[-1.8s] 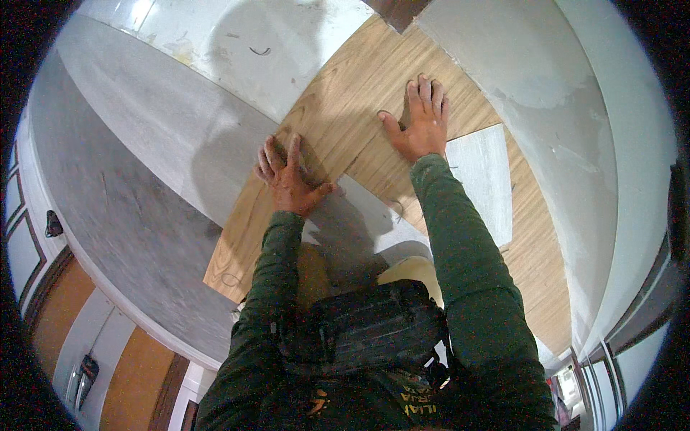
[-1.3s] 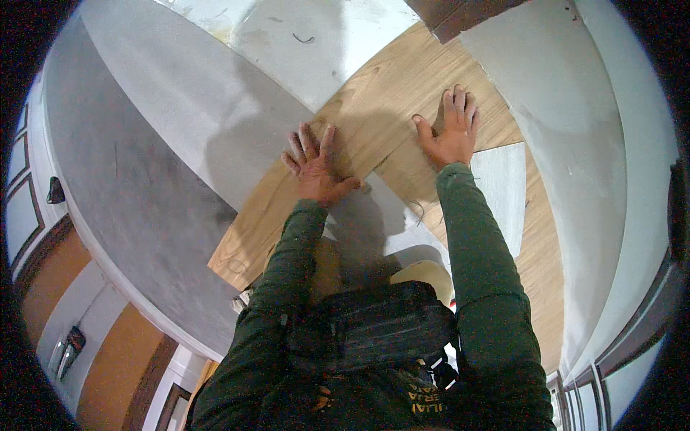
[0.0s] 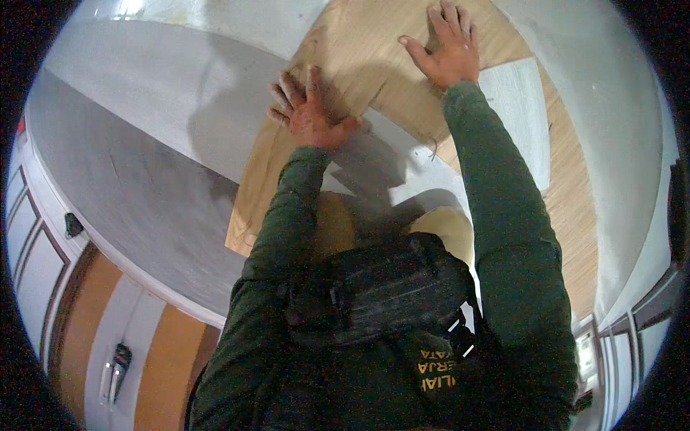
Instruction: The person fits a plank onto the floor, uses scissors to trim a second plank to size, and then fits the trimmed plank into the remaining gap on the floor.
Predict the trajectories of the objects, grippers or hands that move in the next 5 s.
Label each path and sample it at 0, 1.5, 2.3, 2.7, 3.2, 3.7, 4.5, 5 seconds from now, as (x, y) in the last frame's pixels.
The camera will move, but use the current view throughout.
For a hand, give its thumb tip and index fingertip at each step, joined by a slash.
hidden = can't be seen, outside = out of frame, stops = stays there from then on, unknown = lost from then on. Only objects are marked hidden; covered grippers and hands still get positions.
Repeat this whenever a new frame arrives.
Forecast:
long wood-grain plank: (313, 102) (321, 91) (317, 103) (313, 107) (320, 102) (314, 90) (319, 92) (316, 96)
left hand: (359, 122)/(313, 66) (376, 97)/(302, 59) (374, 97)/(305, 58) (377, 102)/(307, 58) (381, 95)/(305, 55) (361, 109)/(297, 63) (345, 131)/(301, 76) (347, 129)/(304, 73)
right hand: (405, 39)/(432, 7) (408, 42)/(436, 12) (514, 168)/(549, 153) (518, 170)/(552, 155) (406, 62)/(425, 18) (394, 59)/(413, 14) stops

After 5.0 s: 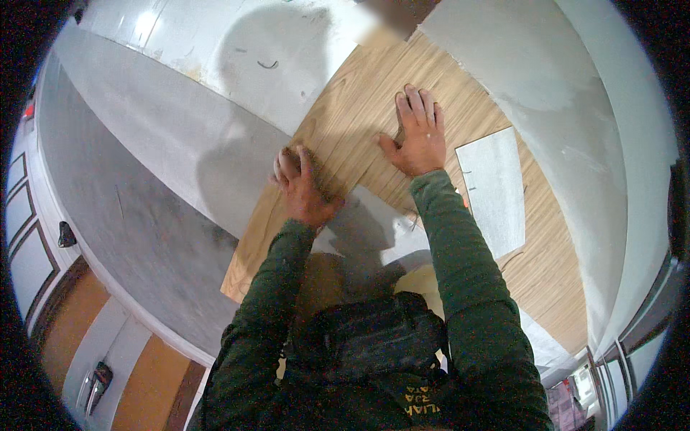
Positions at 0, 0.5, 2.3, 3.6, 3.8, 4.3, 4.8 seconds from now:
long wood-grain plank: (310, 167) (307, 169) (310, 177) (309, 183) (313, 172) (310, 176) (270, 241)
left hand: (337, 197)/(301, 146) (336, 199)/(301, 147) (350, 189)/(317, 156) (353, 180)/(314, 132) (353, 175)/(315, 123) (361, 179)/(306, 127) (219, 188)/(200, 173)
right hand: (381, 136)/(401, 95) (380, 137)/(401, 97) (387, 139)/(406, 97) (377, 131)/(400, 90) (377, 127)/(401, 86) (486, 228)/(525, 213) (517, 239)/(528, 239)

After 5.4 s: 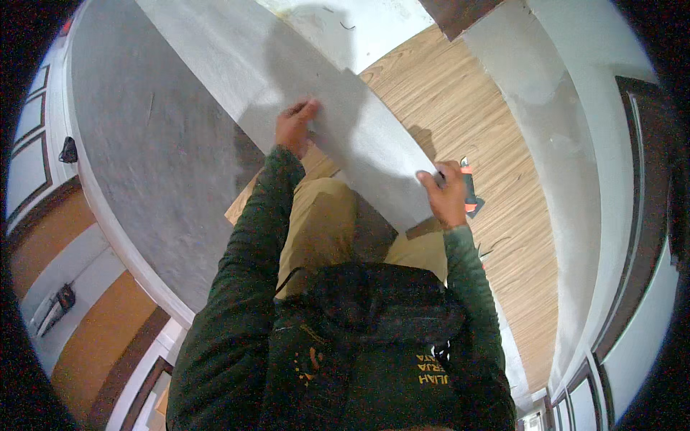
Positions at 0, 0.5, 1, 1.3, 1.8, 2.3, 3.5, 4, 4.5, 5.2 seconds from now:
short grey plank offcut: (372, 151) (340, 133) (337, 126) (337, 125) (337, 129) (337, 130) (337, 130) (338, 131) stops
left hand: (311, 103)/(314, 99) (280, 91)/(280, 94) (282, 90)/(281, 88) (286, 93)/(280, 90) (284, 96)/(277, 90) (280, 98)/(273, 92) (285, 97)/(274, 96) (284, 98)/(272, 95) (287, 100)/(271, 97) (287, 102)/(275, 102)
right hand: (423, 177)/(434, 165) (402, 172)/(400, 175) (396, 161)/(395, 169) (397, 158)/(397, 165) (392, 159)/(394, 168) (390, 160)/(391, 170) (391, 169)/(394, 174) (394, 171)/(397, 179) (396, 177)/(397, 191) (396, 172)/(396, 184)

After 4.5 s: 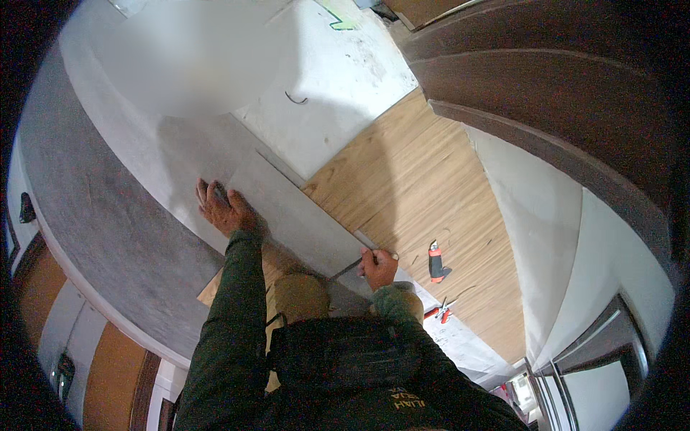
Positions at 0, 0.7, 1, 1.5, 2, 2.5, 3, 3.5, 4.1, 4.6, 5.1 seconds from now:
left hand: (233, 190)/(215, 183) (234, 189)/(220, 187) (233, 182)/(221, 181) (236, 177)/(224, 178) (237, 177)/(225, 178) (236, 175)/(224, 177) (235, 174)/(224, 177) (234, 178)/(224, 180) (236, 189)/(222, 190) (229, 183)/(221, 185) (225, 171)/(211, 172)
right hand: (362, 250)/(364, 261) (362, 248)/(363, 256) (365, 240)/(363, 249) (368, 238)/(366, 244) (368, 237)/(367, 249) (367, 237)/(365, 246) (367, 237)/(365, 248) (370, 238)/(367, 246) (367, 247)/(367, 257) (365, 243)/(366, 248) (360, 237)/(361, 243)

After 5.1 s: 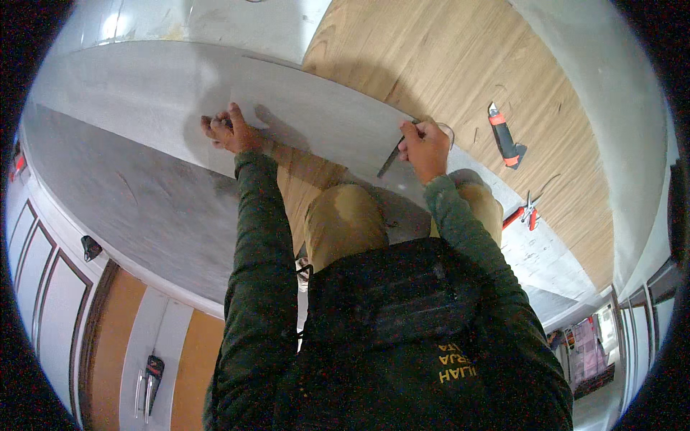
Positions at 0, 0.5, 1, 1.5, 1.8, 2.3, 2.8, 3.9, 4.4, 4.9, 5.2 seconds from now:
left hand: (236, 107)/(226, 116) (239, 100)/(218, 114) (236, 105)/(209, 117) (248, 104)/(226, 117) (249, 101)/(227, 116) (253, 102)/(227, 114) (251, 100)/(228, 116) (252, 83)/(257, 55) (247, 118)/(252, 55) (239, 115)/(247, 55) (241, 117)/(252, 59)

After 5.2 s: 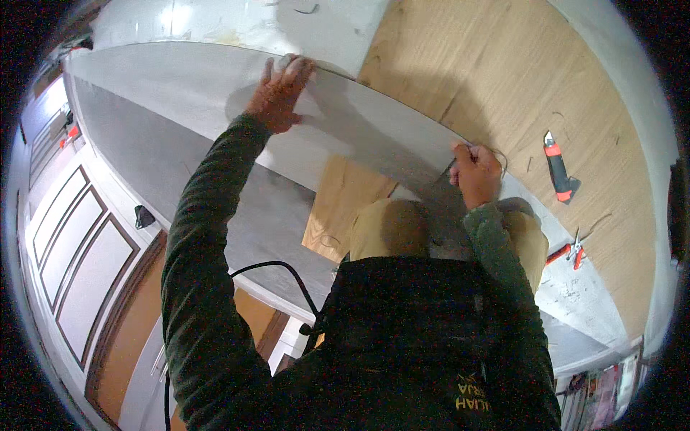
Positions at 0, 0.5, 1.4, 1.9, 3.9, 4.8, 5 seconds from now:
orange and black utility knife: (557, 168) (557, 168) (557, 168) (557, 168) (420, 100) (400, 91) (396, 91)
left hand: (301, 120)/(311, 65) (302, 135)/(317, 71) (303, 130)/(320, 69) (303, 130)/(318, 68) (388, 100)/(357, 90) (396, 98)/(365, 89) (397, 99)/(364, 87)
right hand: (455, 143)/(459, 159) (456, 142)/(461, 159) (455, 145)/(460, 160) (452, 146)/(456, 159) (428, 109)/(429, 97) (403, 95)/(418, 97) (399, 96)/(417, 98)

